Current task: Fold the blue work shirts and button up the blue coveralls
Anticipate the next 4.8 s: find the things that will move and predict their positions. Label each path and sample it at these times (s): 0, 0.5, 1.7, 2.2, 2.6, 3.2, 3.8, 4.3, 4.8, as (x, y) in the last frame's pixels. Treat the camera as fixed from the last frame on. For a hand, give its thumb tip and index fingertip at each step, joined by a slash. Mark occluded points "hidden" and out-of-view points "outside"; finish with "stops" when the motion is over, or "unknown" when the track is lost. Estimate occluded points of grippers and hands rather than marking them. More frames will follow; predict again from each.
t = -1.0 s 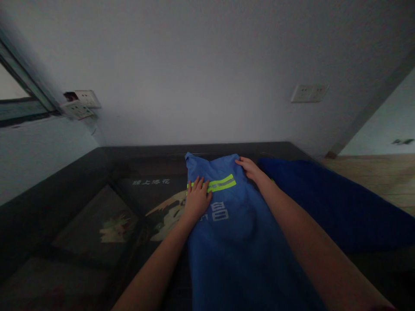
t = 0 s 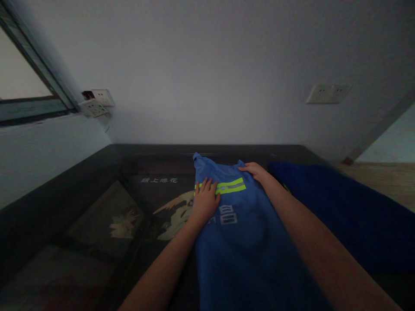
light blue work shirt with reflective stripe: (241, 232) (241, 231) (234, 231) (233, 229) (237, 231) (236, 231) (233, 234) (238, 235) (243, 229)
right hand: (236, 167)/(238, 168) (242, 163)/(242, 156) (207, 157)/(208, 151) (213, 150)/(215, 154) (212, 165)/(218, 168) (219, 159)/(218, 156) (199, 165)/(203, 157) (236, 176)/(234, 169) (255, 173)/(254, 175)

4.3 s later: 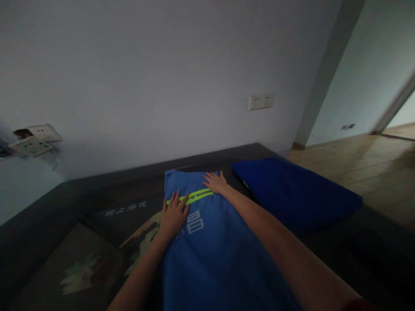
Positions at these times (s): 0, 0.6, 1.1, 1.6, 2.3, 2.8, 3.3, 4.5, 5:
light blue work shirt with reflective stripe: (211, 240) (214, 233) (207, 235) (209, 232) (206, 234) (204, 237) (206, 240) (228, 282) (228, 282)
left hand: (189, 206)/(189, 194) (207, 176)/(209, 169) (207, 174)/(206, 174) unknown
right hand: (203, 184)/(202, 178) (219, 177)/(220, 178) (219, 175)/(217, 171) (207, 174)/(203, 176) (202, 183)/(198, 183) (206, 187)/(204, 184) (219, 198)/(209, 181) (219, 219)/(211, 208) outside

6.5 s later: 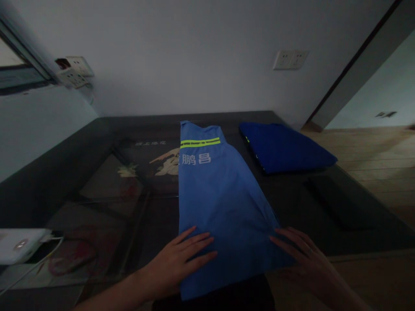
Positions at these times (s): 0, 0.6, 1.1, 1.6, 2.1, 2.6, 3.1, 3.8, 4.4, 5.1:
light blue work shirt with reflective stripe: (219, 206) (216, 194) (216, 192) (216, 193) (218, 185) (224, 183) (221, 178) (219, 181) (215, 188) (215, 195)
left hand: (191, 267)/(216, 256) (199, 260)/(218, 235) (205, 244)/(224, 226) (199, 240)/(219, 229) (192, 226)/(193, 222) (164, 244)/(174, 233) (160, 232)/(175, 223) (170, 237)/(182, 228) (170, 253)/(163, 254) (164, 265)/(152, 263)
right hand: (278, 266)/(270, 240) (276, 255)/(266, 236) (246, 243)/(239, 218) (280, 247)/(263, 232) (302, 231)/(290, 217) (331, 227)/(318, 218) (305, 225)/(304, 208) (292, 222)/(289, 209) (285, 223)/(285, 214) (302, 239)/(318, 248)

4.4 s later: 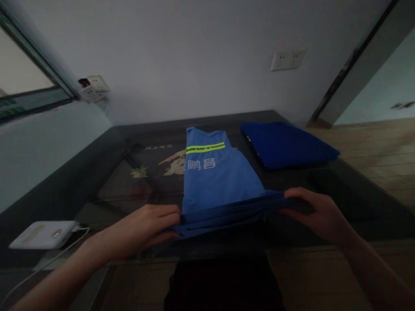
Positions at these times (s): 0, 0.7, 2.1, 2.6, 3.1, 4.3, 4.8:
light blue work shirt with reflective stripe: (219, 186) (222, 191) hidden (239, 232) (220, 190) (220, 180) (217, 180)
left hand: (178, 233)/(173, 234) (173, 238)/(164, 237) unknown
right hand: (280, 208)/(281, 202) (294, 220)/(308, 227) unknown

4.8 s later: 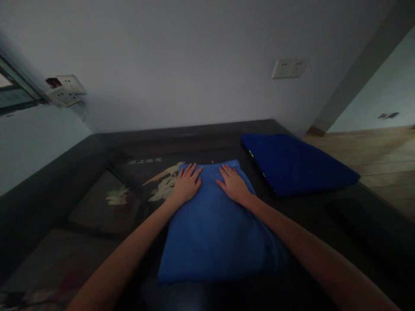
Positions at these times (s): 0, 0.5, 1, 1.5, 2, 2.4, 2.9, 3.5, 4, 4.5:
left hand: (201, 178)/(203, 167) (197, 177)/(196, 166) (209, 241)/(221, 221) (178, 238)/(182, 224) (172, 286)/(163, 268) (168, 282)/(164, 267) (151, 293)/(152, 275) (202, 242)/(213, 222) (199, 238)/(209, 218) (196, 196)/(201, 183)
right hand: (215, 180)/(219, 168) (228, 183)/(223, 170) (235, 248)/(227, 217) (285, 236)/(278, 221) (273, 277)/(283, 273) (284, 269)/(287, 274) (311, 265)/(309, 265) (233, 243)/(228, 214) (239, 235)/(231, 213) (219, 184)/(219, 172)

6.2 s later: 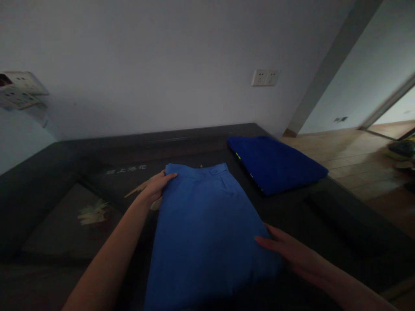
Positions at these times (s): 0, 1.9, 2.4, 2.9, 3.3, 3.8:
light blue work shirt with reflective stripe: (207, 229) (284, 159) stops
left hand: (179, 174)/(177, 169) (245, 138)/(244, 138) (243, 140)/(231, 137) (264, 153)/(262, 146) (258, 151)/(252, 144) (291, 182)/(289, 171)
right hand: (256, 236)/(245, 222) (314, 161)/(304, 155) (313, 159)/(309, 154) (272, 139)/(269, 135) (267, 145)/(266, 140) (293, 164)/(289, 157)

